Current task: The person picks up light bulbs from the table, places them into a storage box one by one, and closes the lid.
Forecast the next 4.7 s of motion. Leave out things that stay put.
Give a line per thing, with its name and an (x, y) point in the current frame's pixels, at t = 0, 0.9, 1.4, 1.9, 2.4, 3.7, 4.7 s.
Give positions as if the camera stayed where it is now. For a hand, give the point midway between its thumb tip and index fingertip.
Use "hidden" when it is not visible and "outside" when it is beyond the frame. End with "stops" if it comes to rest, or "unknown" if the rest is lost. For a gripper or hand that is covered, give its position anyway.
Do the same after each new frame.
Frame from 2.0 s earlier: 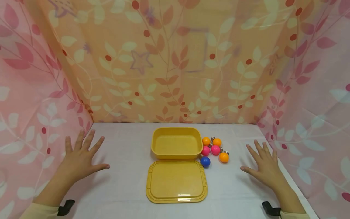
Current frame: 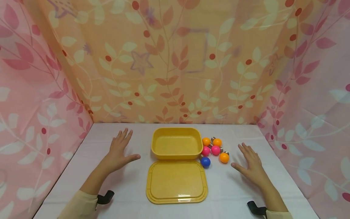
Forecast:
orange light bulb: (224, 158) (224, 158) (224, 158) (224, 158) (224, 158) (226, 156) (220, 139)
left hand: (134, 144) (148, 143) (153, 144) stops
right hand: (235, 155) (232, 155) (231, 155) (230, 155) (227, 155) (226, 154) (220, 137)

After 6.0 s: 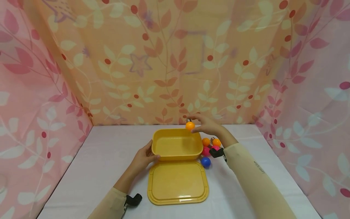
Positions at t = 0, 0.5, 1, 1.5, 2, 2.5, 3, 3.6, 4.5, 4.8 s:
orange light bulb: (190, 126) (179, 128) (168, 134) (164, 141) (163, 145) (159, 146) stops
right hand: (187, 125) (177, 127) (166, 134) (162, 141) (160, 143) (163, 137) (169, 134) (180, 135) (205, 143) (210, 142)

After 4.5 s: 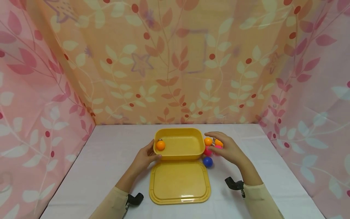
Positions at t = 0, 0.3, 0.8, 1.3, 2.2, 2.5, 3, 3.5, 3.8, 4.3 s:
pink light bulb: (218, 148) (218, 148) (218, 148) (218, 148) (218, 149) (218, 149) (217, 150) (217, 146) (216, 144) (207, 142)
right hand: (206, 143) (212, 142) (219, 143) (222, 148) (222, 152) (222, 153) (222, 152) (222, 149) (221, 147) (212, 144)

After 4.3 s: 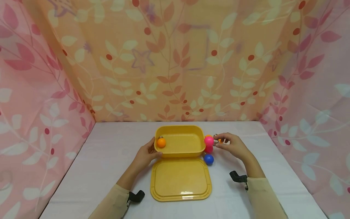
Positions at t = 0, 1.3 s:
pink light bulb: (209, 141) (182, 129)
right hand: (214, 142) (186, 127)

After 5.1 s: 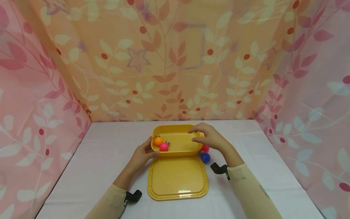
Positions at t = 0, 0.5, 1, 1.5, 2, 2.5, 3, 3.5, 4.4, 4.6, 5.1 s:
blue light bulb: (205, 158) (205, 158) (205, 158) (205, 158) (205, 157) (206, 158) (211, 157) (208, 151) (192, 130) (187, 128) (177, 127)
right hand: (190, 137) (198, 143) (203, 148) (206, 153) (205, 158) (206, 159) (211, 158) (209, 152) (192, 131) (187, 129) (177, 128)

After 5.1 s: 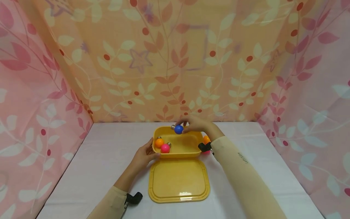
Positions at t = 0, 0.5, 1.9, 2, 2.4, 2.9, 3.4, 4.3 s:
blue light bulb: (179, 129) (174, 132) (173, 138) stops
right hand: (178, 130) (173, 133) (174, 131) (176, 130) (185, 132) (199, 138) (207, 143) (208, 147)

